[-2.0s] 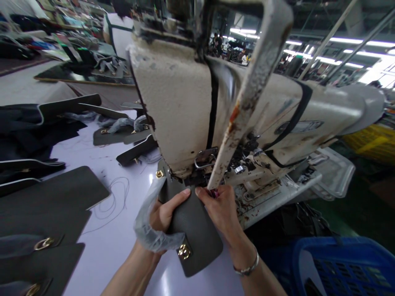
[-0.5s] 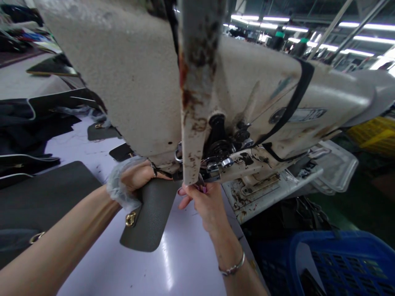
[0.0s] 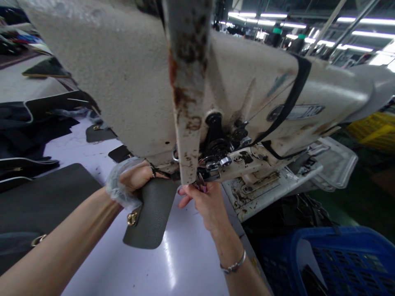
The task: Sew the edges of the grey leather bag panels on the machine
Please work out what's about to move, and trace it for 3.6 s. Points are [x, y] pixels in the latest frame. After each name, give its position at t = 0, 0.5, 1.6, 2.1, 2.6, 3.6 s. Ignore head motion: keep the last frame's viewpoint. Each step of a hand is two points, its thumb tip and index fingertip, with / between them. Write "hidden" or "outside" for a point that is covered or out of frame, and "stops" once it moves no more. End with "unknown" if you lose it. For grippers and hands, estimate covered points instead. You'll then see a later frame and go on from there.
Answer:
grey leather panel with wrapped handle: [153, 200] [164, 205] [171, 204] [171, 204] [168, 198] [168, 194]
pink thread snips: [201, 188] [199, 197] [203, 192] [199, 195] [212, 187] [211, 183]
right hand: [184, 185]/[180, 194] [178, 195]/[178, 207] [181, 191]/[186, 199] [182, 194]/[189, 211] [194, 193]/[198, 201] [194, 188]/[201, 195]

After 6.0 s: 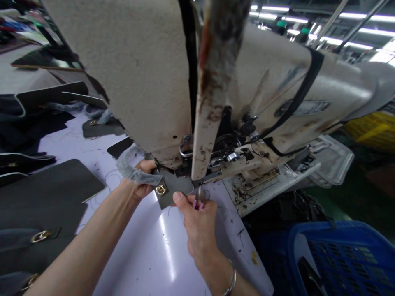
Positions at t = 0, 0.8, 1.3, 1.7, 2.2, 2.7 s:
grey leather panel with wrapped handle: [162, 177] [158, 172] [147, 164] [130, 157] [115, 216] [129, 219]
pink thread snips: [199, 201] [195, 194] [194, 192] [196, 192] [204, 198] [207, 192]
right hand: [176, 193]/[181, 212] [181, 182]/[176, 198] [180, 179]/[177, 196] [183, 179]/[179, 197] [189, 191]/[194, 210] [190, 187]/[190, 203]

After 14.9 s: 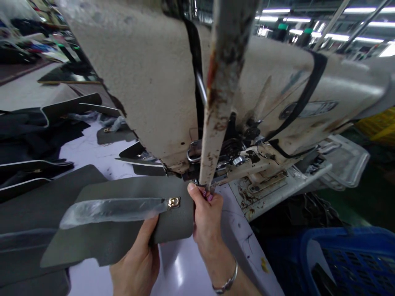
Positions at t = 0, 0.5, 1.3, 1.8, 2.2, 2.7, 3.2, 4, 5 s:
grey leather panel with wrapped handle: [144, 164] [144, 164] [147, 167] [142, 162] [144, 163] [139, 159] [131, 163] [91, 194] [107, 169]
grey leather panel with wrapped handle: [120, 218] [128, 237] [97, 246] stops
pink thread snips: [209, 195] [216, 196] [203, 219] [163, 195] [160, 194] [156, 192] [153, 194] [156, 224] [226, 206]
left hand: [154, 233]/[155, 212] [176, 233]/[167, 213] [169, 169]/[175, 164] [141, 171]/[152, 157] [142, 171]/[151, 157] [133, 170]/[143, 155] [121, 170]/[134, 157] [100, 167]/[107, 167] [124, 144]/[123, 146]
right hand: [191, 184]/[191, 196] [196, 193]/[197, 207] [176, 213]/[172, 237] [172, 180]/[149, 184] [170, 178]/[155, 183] [164, 177]/[145, 179] [163, 178]/[143, 184] [164, 201]/[140, 233] [229, 190]/[215, 206]

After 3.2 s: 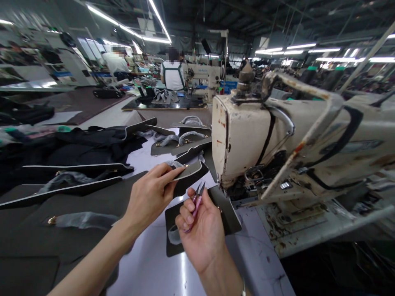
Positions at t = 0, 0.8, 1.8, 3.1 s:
grey leather panel with wrapped handle: [184, 173] [162, 193] [166, 176] [193, 164]
grey leather panel with wrapped handle: [174, 226] [174, 226] [174, 226] [208, 226]
pink thread snips: [197, 202] [207, 227] [259, 229] [252, 217]
left hand: [176, 178]/[184, 169] [169, 174]/[169, 175] [178, 158]/[177, 160] [222, 233]/[223, 252]
right hand: [204, 190]/[192, 192] [214, 209]/[194, 232] [262, 211]/[247, 227] [238, 212]/[235, 223]

